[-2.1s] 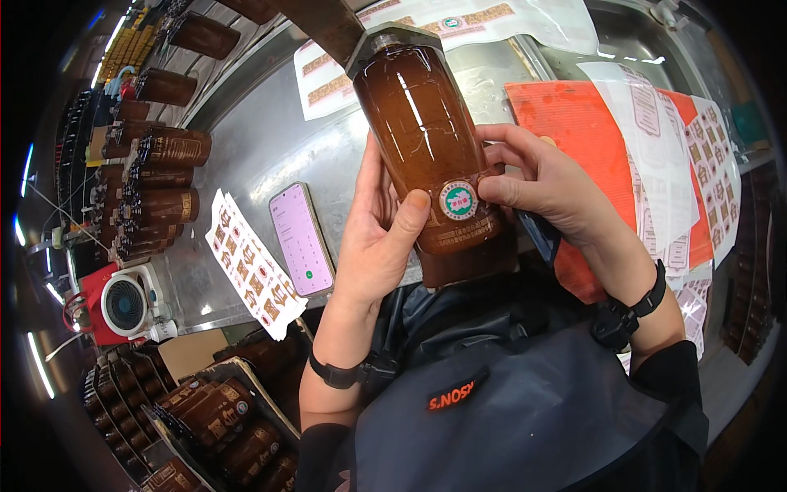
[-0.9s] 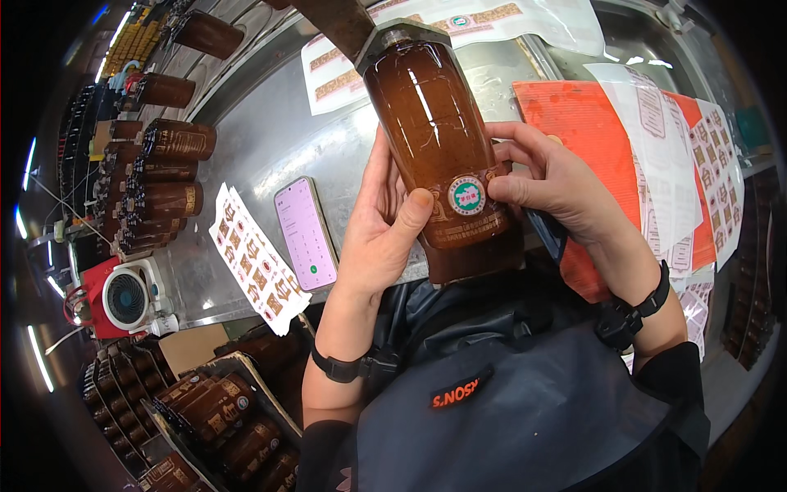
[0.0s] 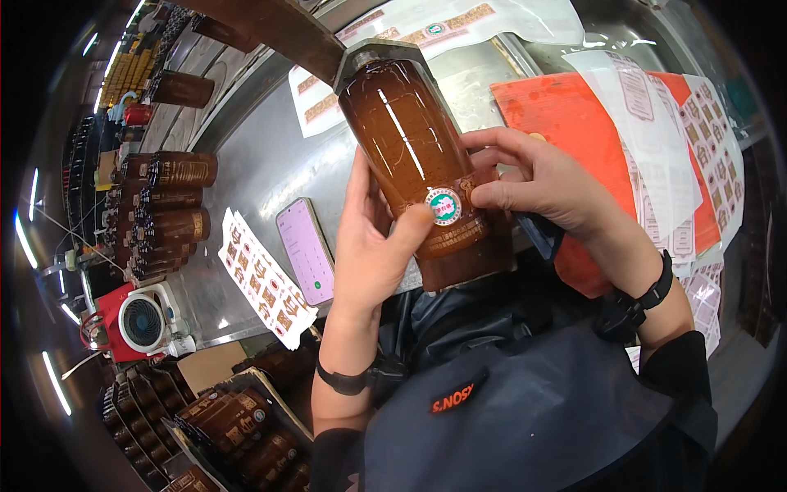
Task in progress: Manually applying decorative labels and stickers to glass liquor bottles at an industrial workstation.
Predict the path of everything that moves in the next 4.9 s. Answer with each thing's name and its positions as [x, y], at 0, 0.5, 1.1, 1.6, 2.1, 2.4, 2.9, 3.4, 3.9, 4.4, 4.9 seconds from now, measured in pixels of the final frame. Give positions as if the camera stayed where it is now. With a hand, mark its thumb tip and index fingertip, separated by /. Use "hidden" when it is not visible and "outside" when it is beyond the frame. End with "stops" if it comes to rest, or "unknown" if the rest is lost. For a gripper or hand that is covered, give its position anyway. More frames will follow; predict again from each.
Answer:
gold label strip with round green emblem: [444, 205] [446, 203] [446, 204] [441, 206] [447, 203] [454, 197] [458, 198] [458, 194] [451, 197] [453, 199] [458, 196]
blue plastic squeegee: [539, 234] [566, 224] [560, 219] [551, 217] [549, 214] [550, 215] [552, 210] [570, 202] [566, 198] [536, 231] [538, 226]
left hand: [423, 203]/[377, 133] [436, 193]/[386, 132] unknown
right hand: [475, 194]/[460, 143] [505, 182]/[505, 182] [498, 177]/[500, 180] [488, 178]/[494, 181] [492, 172]/[492, 175] [495, 173]/[497, 175] [499, 166]/[499, 170] [520, 158]/[520, 165] [514, 137]/[501, 116] [472, 191]/[459, 143] [475, 183]/[460, 140]

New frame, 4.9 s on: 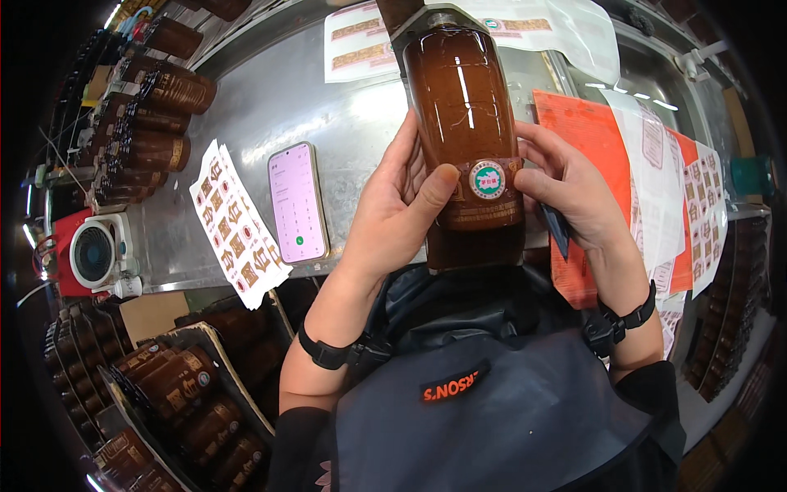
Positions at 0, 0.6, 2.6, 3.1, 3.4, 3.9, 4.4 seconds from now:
gold label strip with round green emblem: [487, 180] [485, 181] [494, 179] [471, 183] [465, 182] [455, 184] [478, 180]
blue plastic squeegee: [556, 229] [556, 229] [559, 226] [555, 223] [552, 229] [563, 240] [577, 235]
left hand: [458, 171]/[421, 108] [463, 181]/[418, 107] [493, 190]/[426, 103] [474, 190]/[423, 109] [477, 190]/[429, 106] [479, 226]/[404, 97] [471, 170]/[412, 97]
right hand: [512, 171]/[497, 129] [511, 173]/[498, 129] [517, 175]/[503, 128] [513, 170]/[498, 133] [508, 172]/[494, 136] [519, 175]/[509, 160] [534, 172]/[536, 164]

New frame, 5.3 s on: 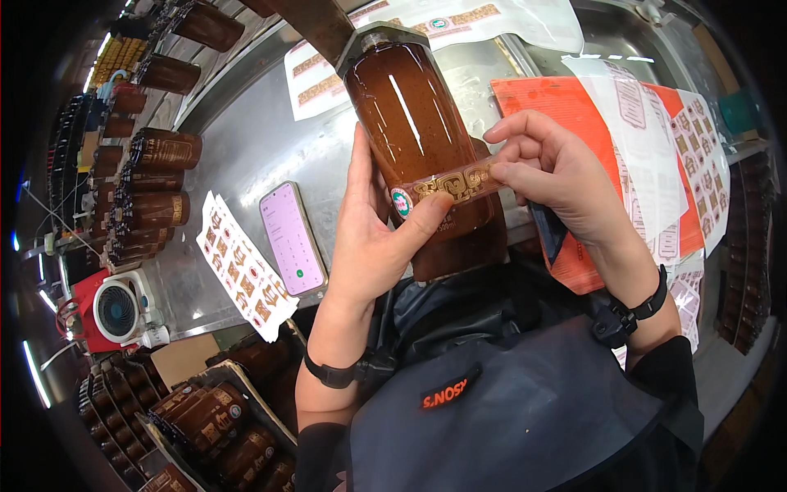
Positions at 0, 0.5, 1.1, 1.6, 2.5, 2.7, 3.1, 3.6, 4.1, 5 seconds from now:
gold label strip with round green emblem: [430, 191] [443, 189] [440, 193] [423, 199] [431, 197] [435, 195] [437, 191] [448, 186] [440, 187] [450, 183]
blue plastic squeegee: [547, 229] [544, 231] [535, 230] [475, 158] [518, 135] [529, 144] [533, 147] [516, 167] [529, 231] [505, 272]
left hand: [446, 197]/[369, 120] [439, 187]/[375, 116] [426, 187]/[383, 125] [416, 187]/[381, 132] [466, 258]/[363, 129] [446, 214]/[359, 133] [469, 242]/[372, 129] [463, 225]/[372, 119] [454, 212]/[364, 130] [454, 219]/[362, 117]
right hand: [498, 167]/[491, 142] [492, 169]/[485, 146] [478, 180]/[477, 153] [484, 168]/[471, 118] [514, 160]/[503, 131] [521, 159]/[513, 130] [525, 156]/[521, 129] [523, 183]/[493, 156] [489, 198]/[505, 213] [532, 243]/[498, 236]

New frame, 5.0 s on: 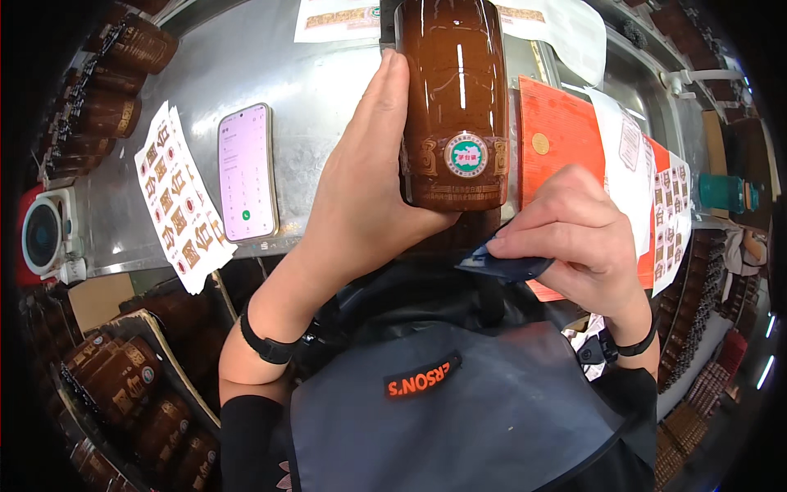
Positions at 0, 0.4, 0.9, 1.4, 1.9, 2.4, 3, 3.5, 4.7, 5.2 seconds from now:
gold label strip with round green emblem: [465, 155] [477, 155] [469, 154] [466, 153] [471, 157] stops
blue plastic squeegee: [504, 262] [540, 211] [544, 235] [590, 178] [564, 127] [616, 118] [617, 157] [598, 165] [591, 172] [566, 165]
left hand: [448, 194]/[399, 53] [459, 194]/[421, 54] [472, 194]/[421, 52] [458, 183]/[406, 61] [451, 165]/[397, 61] [464, 200]/[443, 61] [473, 204]/[400, 63] [465, 152]/[395, 68] [456, 156]/[394, 73] [453, 157]/[395, 72]
right hand: [533, 239]/[513, 223] [527, 242]/[515, 204] [526, 255]/[510, 224] [569, 194]/[580, 160] [549, 126]/[554, 95] [610, 119]/[613, 100] [613, 158]/[617, 140] [592, 166]/[596, 156] [586, 172]/[591, 158] [564, 164]/[567, 143]

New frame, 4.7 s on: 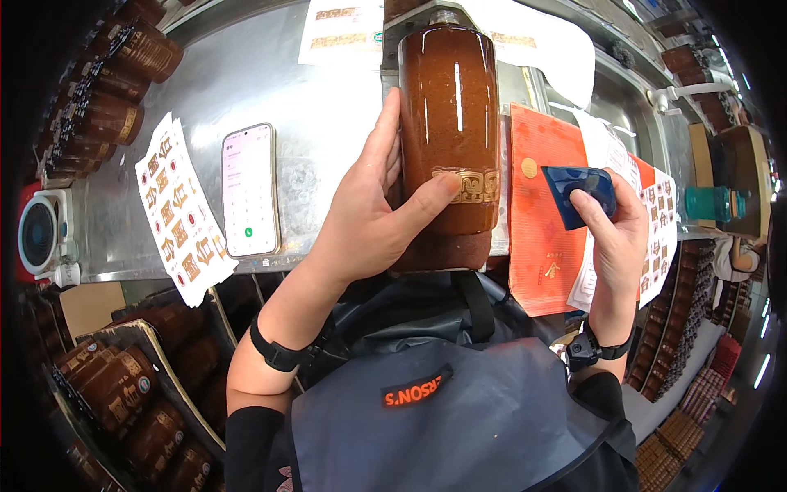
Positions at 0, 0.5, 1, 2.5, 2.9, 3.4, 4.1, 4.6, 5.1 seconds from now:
gold label strip with round green emblem: [471, 186] [469, 185] [474, 185] [474, 181] [459, 186] [453, 184] [457, 183] [460, 182] [466, 180]
blue plastic squeegee: [578, 194] [554, 189] [581, 146] [505, 128] [495, 181] [509, 164] [564, 178] [568, 184] [569, 191]
left hand: [454, 182]/[396, 99] [451, 182]/[398, 98] [470, 247]/[400, 103] [461, 240]/[405, 101] [484, 228]/[437, 82] [464, 236]/[406, 86] [466, 251]/[404, 94] [466, 221]/[397, 101] [454, 214]/[397, 113]
right hand: [573, 195]/[578, 181] [552, 189]/[556, 168] [571, 154]/[572, 135] [506, 153]/[498, 126] [530, 193]/[492, 167] [511, 178]/[500, 156] [548, 194]/[556, 168] [554, 200]/[562, 174] [555, 210]/[566, 181]

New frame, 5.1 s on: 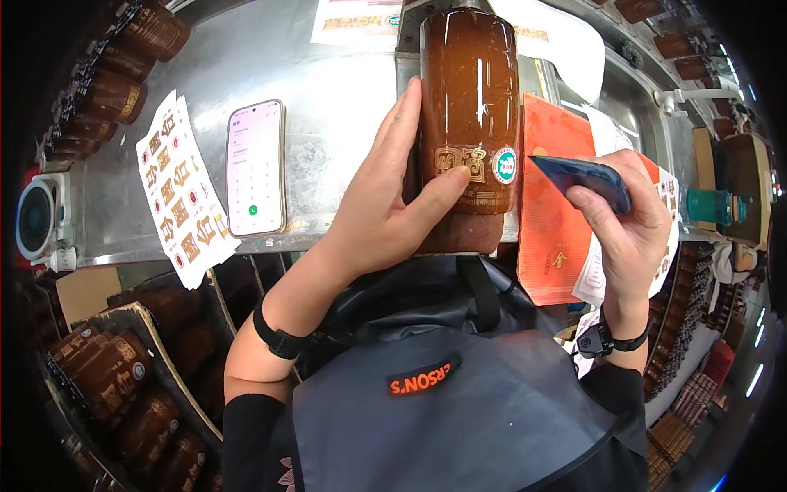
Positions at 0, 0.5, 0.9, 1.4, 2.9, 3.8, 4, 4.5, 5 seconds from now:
blue plastic squeegee: [582, 180] [567, 209] [602, 193] [606, 200] [592, 199] [501, 238] [561, 132] [529, 158] [503, 221]
left hand: [468, 197]/[412, 95] [482, 217]/[449, 72] [483, 194]/[446, 69] [468, 182]/[436, 79] [465, 179]/[431, 84] [476, 206]/[445, 79] [476, 205]/[452, 78] [462, 201]/[438, 81] [463, 204]/[432, 84]
right hand: [568, 197]/[579, 170] [549, 221]/[552, 187] [583, 205]/[598, 182] [592, 210]/[604, 189] [575, 212]/[588, 188] [520, 234]/[506, 203] [537, 152]/[538, 119] [521, 182]/[515, 156] [539, 219]/[513, 186]

